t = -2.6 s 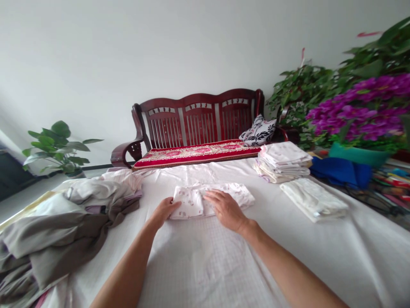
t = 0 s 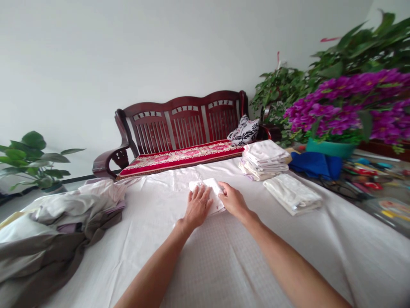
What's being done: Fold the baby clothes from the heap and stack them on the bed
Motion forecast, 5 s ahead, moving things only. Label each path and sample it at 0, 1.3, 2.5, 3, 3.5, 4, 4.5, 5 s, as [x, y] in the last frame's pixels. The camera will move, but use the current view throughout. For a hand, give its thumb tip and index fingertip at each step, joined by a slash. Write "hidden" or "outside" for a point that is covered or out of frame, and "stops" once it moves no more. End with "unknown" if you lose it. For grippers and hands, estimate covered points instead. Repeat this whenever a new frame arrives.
pale pink printed baby garment: [209, 195] [211, 199] [208, 199] [202, 202] [196, 202] [190, 206] stops
left hand: [211, 199]/[210, 188] [191, 196]/[186, 189] [186, 203]/[184, 195] [158, 196]/[167, 199] [177, 213]/[174, 205] [144, 211]/[145, 204] [139, 221]/[137, 223] [137, 217]/[139, 213]
right hand: [221, 194]/[218, 183] [232, 187]/[232, 192] [220, 195]/[226, 196] [177, 193]/[178, 195] [203, 204]/[197, 205] stops

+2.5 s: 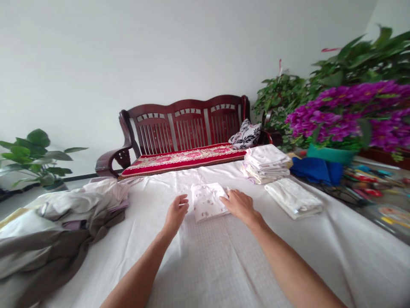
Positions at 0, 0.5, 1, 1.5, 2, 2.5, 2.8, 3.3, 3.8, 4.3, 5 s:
pale pink printed baby garment: [210, 201] [205, 203] [199, 203] [193, 207] stops
left hand: [189, 203]/[187, 196] [162, 196]/[171, 200] [180, 214]/[177, 205] [147, 210]/[148, 203] [143, 220]/[140, 222] [141, 216]/[142, 213] [157, 211]/[159, 208] [163, 210]/[166, 210] [153, 220]/[154, 207] [137, 217]/[134, 207] [143, 202]/[142, 203]
right hand: [223, 197]/[228, 198] [181, 193]/[182, 195] [205, 206]/[199, 206] [205, 207]/[199, 208] [204, 207]/[199, 209] [204, 207]/[199, 209] [204, 207]/[198, 209] [204, 207]/[198, 209] [180, 225]/[172, 212] [168, 241]/[161, 226] [172, 230]/[165, 227]

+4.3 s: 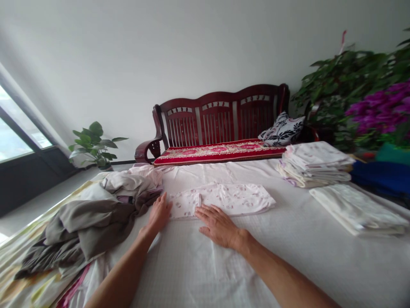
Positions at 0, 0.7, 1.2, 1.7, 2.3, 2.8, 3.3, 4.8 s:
pale pink printed baby garment: [219, 200] [221, 199] [235, 199] [238, 198] [236, 198] [233, 199] [244, 196] [253, 191]
left hand: [170, 202]/[167, 193] [179, 189]/[177, 190] [215, 182]/[213, 183] [230, 193]/[227, 192] [213, 207]/[214, 195] [207, 200]/[199, 190] [226, 182]/[223, 184] [248, 214]/[255, 210]
right hand: [199, 228]/[193, 213] [203, 219]/[196, 215] [202, 220]/[201, 214] [213, 227]/[213, 221] [233, 203]/[231, 190] [237, 205]/[229, 203] [236, 208]/[233, 204] [270, 189]/[274, 181]

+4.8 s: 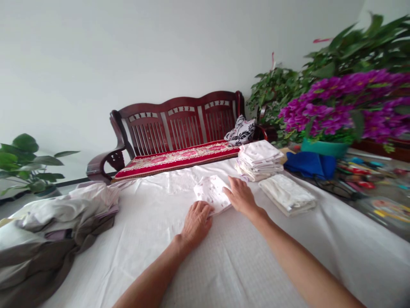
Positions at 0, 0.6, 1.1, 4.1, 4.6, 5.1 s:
pale pink printed baby garment: [213, 193] [211, 193] [175, 216] [210, 167] [217, 165] [220, 166]
left hand: [209, 218]/[215, 212] [198, 203]/[198, 197] [160, 205]/[172, 204] [171, 215]/[168, 203] stops
right hand: [227, 188]/[230, 180] [220, 188]/[224, 187] [189, 197]/[189, 196] [212, 159]/[210, 159] [220, 160]/[217, 160] [221, 166]/[220, 167]

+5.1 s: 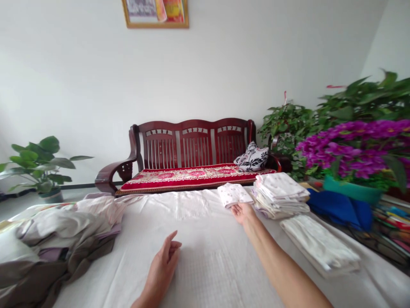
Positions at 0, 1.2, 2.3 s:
off-white ribbed baby pants: [59, 226] [59, 226] [48, 228]
left hand: [178, 249]/[177, 234] [177, 253]/[185, 246] [65, 210]/[71, 205]
right hand: [235, 194]/[233, 195] [207, 243]/[205, 229] [207, 244]/[203, 233]

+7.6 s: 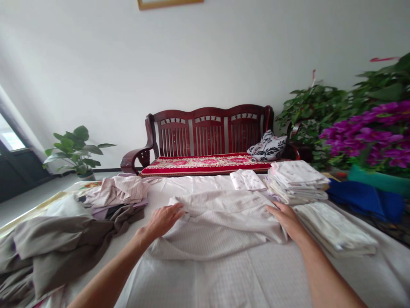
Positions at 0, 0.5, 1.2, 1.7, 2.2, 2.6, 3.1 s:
off-white ribbed baby pants: [218, 224] [215, 224] [215, 221] [213, 226] [210, 227] [209, 224] [207, 220]
right hand: [266, 206]/[263, 204] [266, 205]/[264, 201] [268, 204]/[265, 204] [272, 213]/[273, 216] [263, 204]/[262, 201] [260, 201]/[263, 204] [267, 197]/[268, 195]

